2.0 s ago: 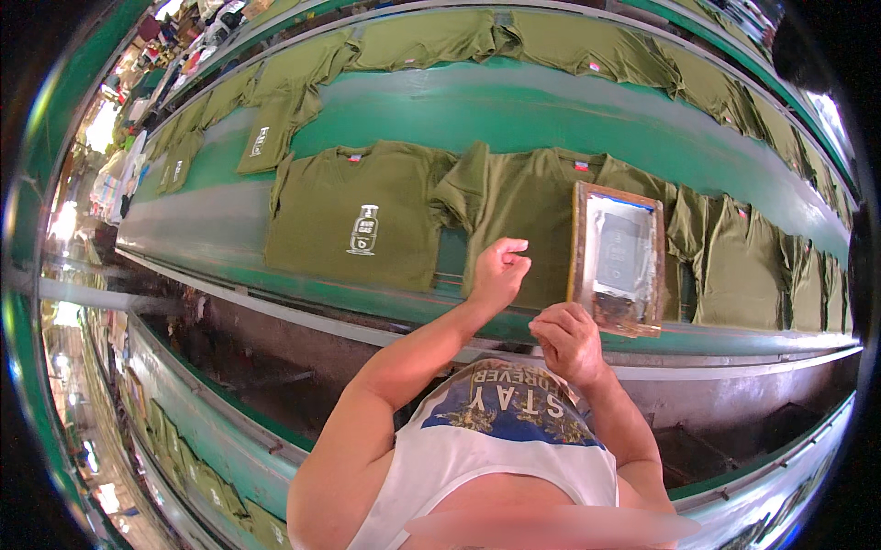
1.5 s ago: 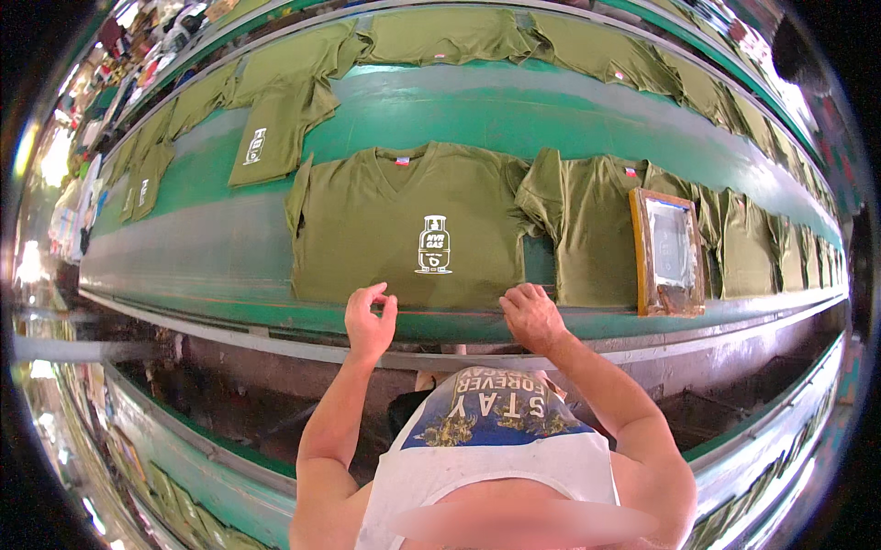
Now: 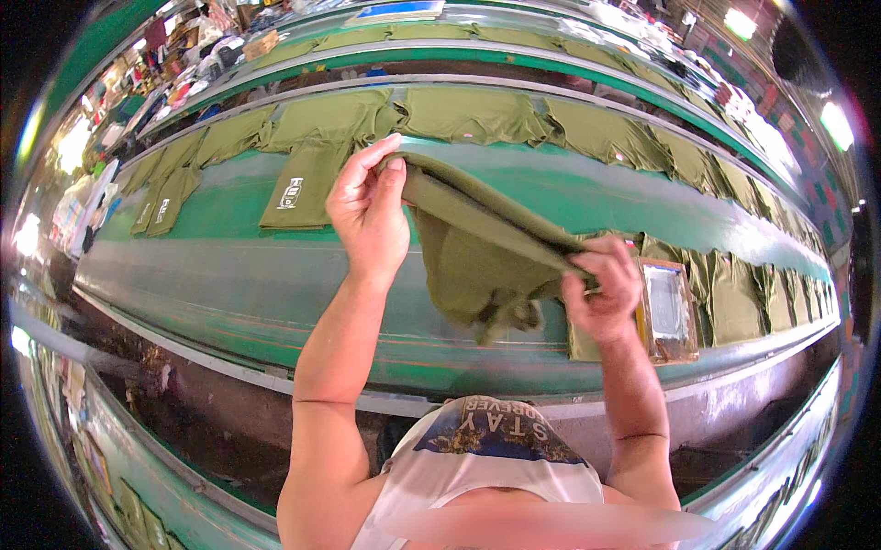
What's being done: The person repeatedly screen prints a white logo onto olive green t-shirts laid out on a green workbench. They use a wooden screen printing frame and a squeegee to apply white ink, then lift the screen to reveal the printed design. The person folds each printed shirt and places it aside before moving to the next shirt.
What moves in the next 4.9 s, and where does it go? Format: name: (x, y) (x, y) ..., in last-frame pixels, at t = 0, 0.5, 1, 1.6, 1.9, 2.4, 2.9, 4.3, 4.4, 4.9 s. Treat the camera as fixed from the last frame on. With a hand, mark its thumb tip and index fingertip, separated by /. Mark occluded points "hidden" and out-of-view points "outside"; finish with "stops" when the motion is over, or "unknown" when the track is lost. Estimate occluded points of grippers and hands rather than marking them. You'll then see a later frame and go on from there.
olive green t-shirt with white logo: (482, 245) (461, 227) (440, 177) stops
small wooden squeegee: (670, 348) (670, 348) (670, 348) (670, 348) (670, 348) (670, 348) (670, 348) (665, 288) (665, 280) (665, 347)
left hand: (397, 163)/(394, 139) (384, 136)/(387, 121) (373, 220)/(364, 209) (416, 271)/(408, 256) (449, 295)/(441, 284) (433, 303)/(425, 291) (432, 300)/(426, 291) (608, 316)/(600, 304) (609, 318)/(600, 305) (616, 322)/(606, 306)
right hand: (570, 269)/(574, 259) (533, 157)/(528, 142) (487, 234)/(479, 230) (490, 359)/(488, 355) (518, 379)/(516, 374) (557, 389)/(559, 387) (590, 392)/(595, 388) (668, 293)/(659, 285) (665, 286)/(658, 278) (673, 359)/(664, 348)

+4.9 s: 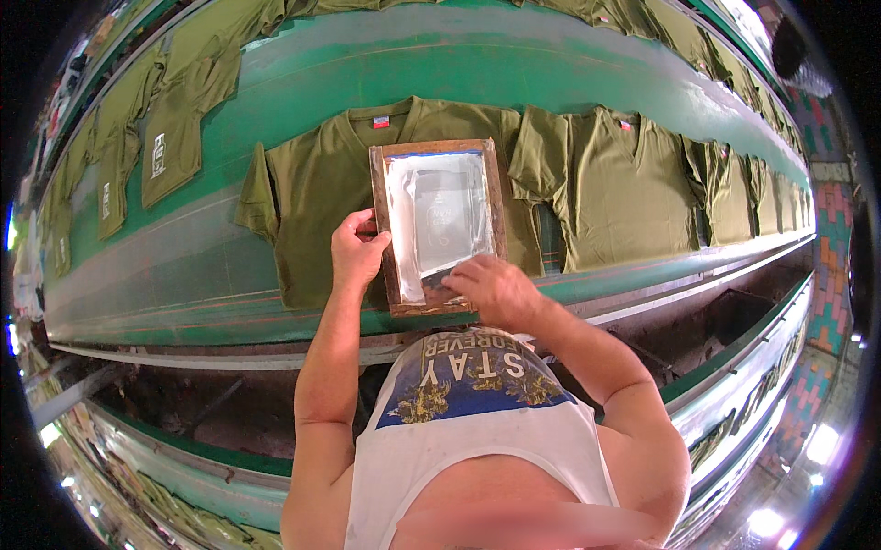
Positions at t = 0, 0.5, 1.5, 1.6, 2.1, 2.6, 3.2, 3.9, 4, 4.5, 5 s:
wooden screen printing frame: (438, 225) (440, 226) (440, 228) (438, 226) (444, 228) (441, 228) (444, 231) (592, 274) (604, 280) (684, 260) (673, 222)
small wooden squeegee: (443, 285) (433, 211) (440, 252) (441, 282) (440, 168) (439, 272) (552, 316) stops
left hand: (387, 235)/(377, 212) (386, 233)/(375, 213) (387, 232)/(376, 212) (387, 232)/(375, 212) (392, 255)/(375, 227) (390, 252)/(374, 226) (393, 260)/(391, 240) (543, 278)/(545, 268) (560, 281)/(562, 271) (654, 265)/(663, 250) (626, 242)/(632, 229)
right hand: (472, 296)/(450, 281) (461, 219)/(436, 205) (469, 262)/(443, 249) (469, 292)/(445, 279) (467, 172)/(442, 155) (462, 286)/(439, 266) (495, 259)/(510, 223) (617, 324)/(624, 304) (626, 328)/(631, 308) (691, 301)/(688, 289) (682, 247)/(679, 231)

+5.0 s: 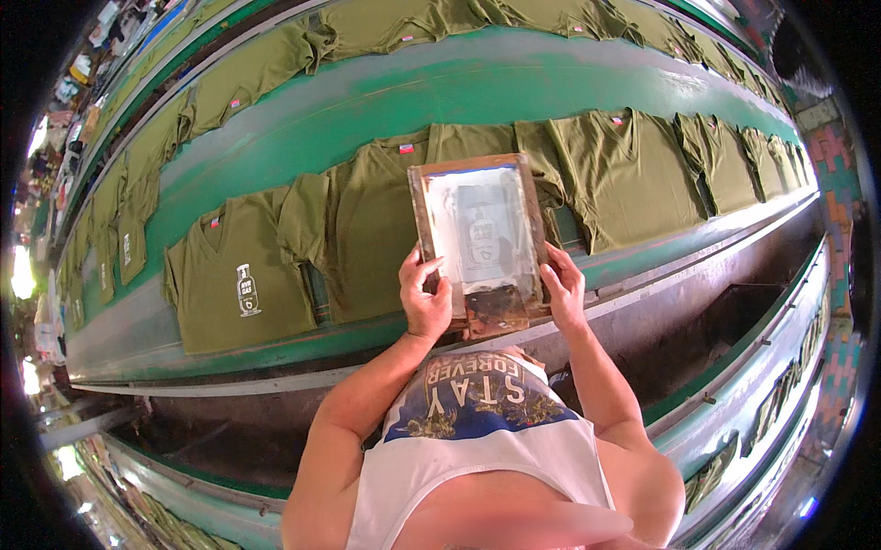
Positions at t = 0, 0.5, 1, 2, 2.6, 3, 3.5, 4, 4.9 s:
small wooden squeegee: (494, 311) (494, 311) (494, 311) (486, 285) (512, 233) (508, 205) (460, 194) (481, 275) (479, 267)
left hand: (441, 278)/(441, 261) (436, 264)/(433, 256) (434, 265)/(430, 261) (430, 256)/(418, 238) (438, 249)/(420, 222) (444, 250)/(423, 214) (439, 252)/(420, 221) (427, 254)/(408, 228) (428, 252)/(413, 232)
right hand: (541, 265)/(543, 244) (527, 250)/(530, 228) (529, 247)/(529, 229) (500, 312)/(485, 290) (517, 251)/(521, 236) (506, 219)/(516, 213) (482, 194)/(462, 186) (493, 294)/(481, 281) (497, 279)/(478, 262)

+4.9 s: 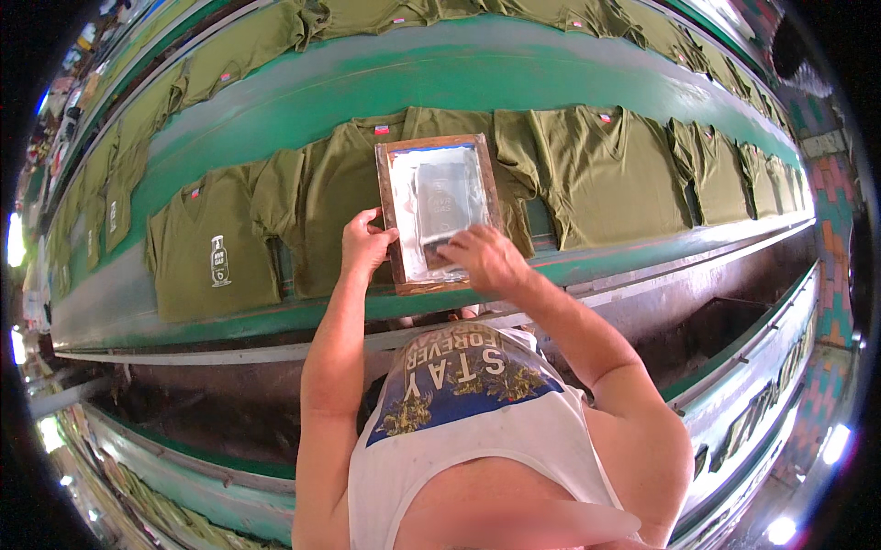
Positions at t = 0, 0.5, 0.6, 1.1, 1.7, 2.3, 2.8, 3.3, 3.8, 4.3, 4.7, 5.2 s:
olive green t-shirt with white logo: (211, 245) (211, 245) (211, 245) (211, 245) (211, 245) (211, 245) (211, 245) (211, 244) (208, 245) (208, 256) (173, 269) (195, 262)
small wooden squeegee: (443, 253) (452, 275) (448, 274) (457, 273) stops
left hand: (396, 234)/(384, 213) (405, 226)/(389, 207) (404, 227)/(387, 208) (356, 287)/(348, 254) (264, 312)/(263, 294) (309, 359)/(309, 341) (217, 310)/(209, 295) (219, 300)/(211, 281) (162, 242)/(156, 216) (152, 248)/(139, 222) (113, 273)/(96, 251) (105, 244)/(104, 225)
right hand: (461, 266)/(443, 247) (458, 294)/(448, 272) (449, 292)/(439, 275) (391, 313)/(378, 305) (350, 316)/(336, 312) (324, 316)/(321, 310) (308, 287)/(325, 282) (252, 249)/(256, 238) (259, 302)/(257, 299) (249, 310)/(247, 291) (222, 304)/(201, 293) (182, 201)/(162, 193)

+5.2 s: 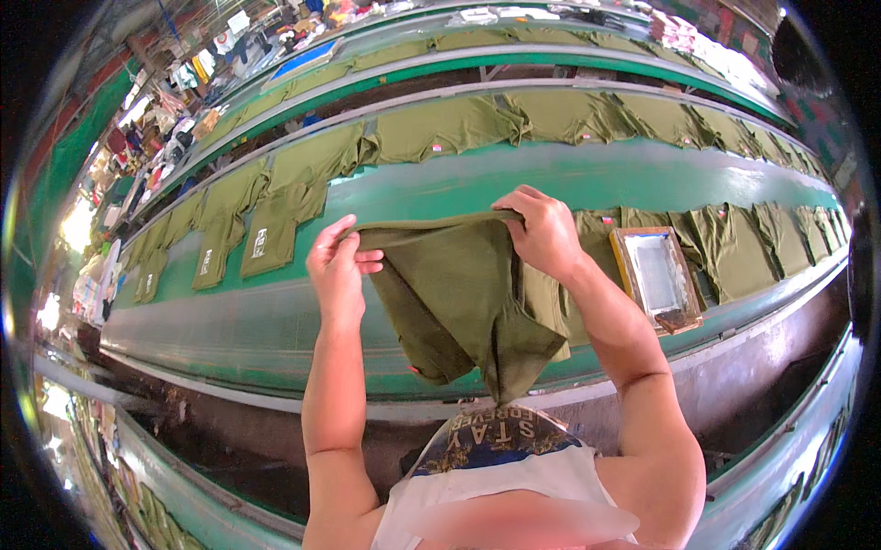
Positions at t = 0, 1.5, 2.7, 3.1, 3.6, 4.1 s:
olive green t-shirt with white logo: (461, 296) (464, 191) stops
small wooden squeegee: (673, 320) (673, 320) (666, 324) (660, 304) (651, 274) (644, 244)
left hand: (352, 235)/(352, 216) (492, 283)/(492, 272) (616, 298)/(600, 275) (616, 300)/(599, 276) (605, 301)/(588, 287) (605, 300)/(584, 287)
right hand: (517, 222)/(501, 205) (553, 349)/(549, 344) (676, 331)/(667, 322) (670, 324)/(662, 307) (656, 288)/(645, 276) (653, 251)/(641, 243)

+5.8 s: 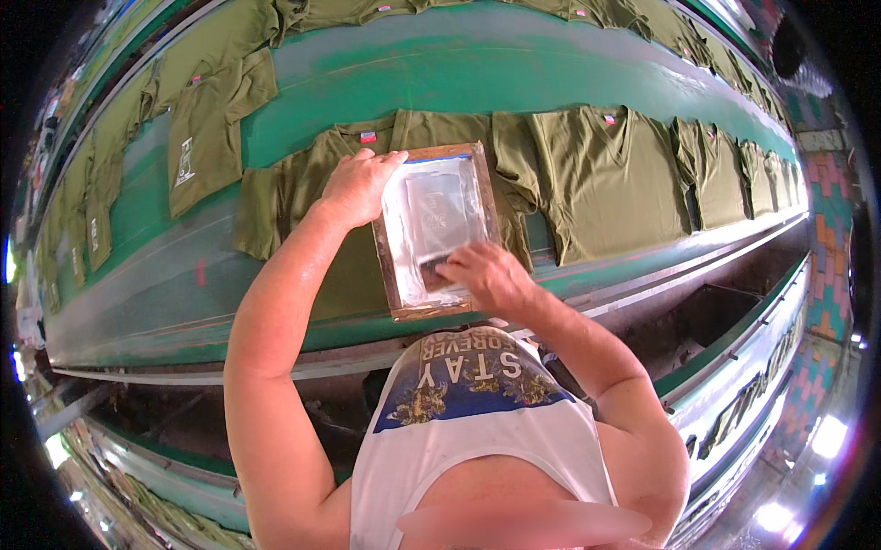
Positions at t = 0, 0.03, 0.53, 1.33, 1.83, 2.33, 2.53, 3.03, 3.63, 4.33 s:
small wooden squeegee: (439, 272) (440, 279) (422, 170) (427, 169) (445, 288) (432, 216) (422, 181) (421, 196) (447, 290) (435, 206)
left hand: (375, 191)/(400, 156) (375, 191)/(400, 156) (383, 195)/(404, 153) (380, 193)/(402, 156) (376, 189)/(401, 155) (371, 186)/(394, 156) (372, 186)/(393, 153) (369, 193)/(392, 155) (370, 195)/(372, 162) (390, 249)/(371, 228)
right hand: (463, 273)/(443, 262) (465, 284)/(445, 273) (446, 175)/(427, 169) (448, 176)/(433, 169) (470, 297)/(451, 283) (451, 217)/(442, 211) (442, 179)/(426, 168) (455, 197)/(427, 189) (467, 304)/(448, 289) (452, 208)/(439, 199)

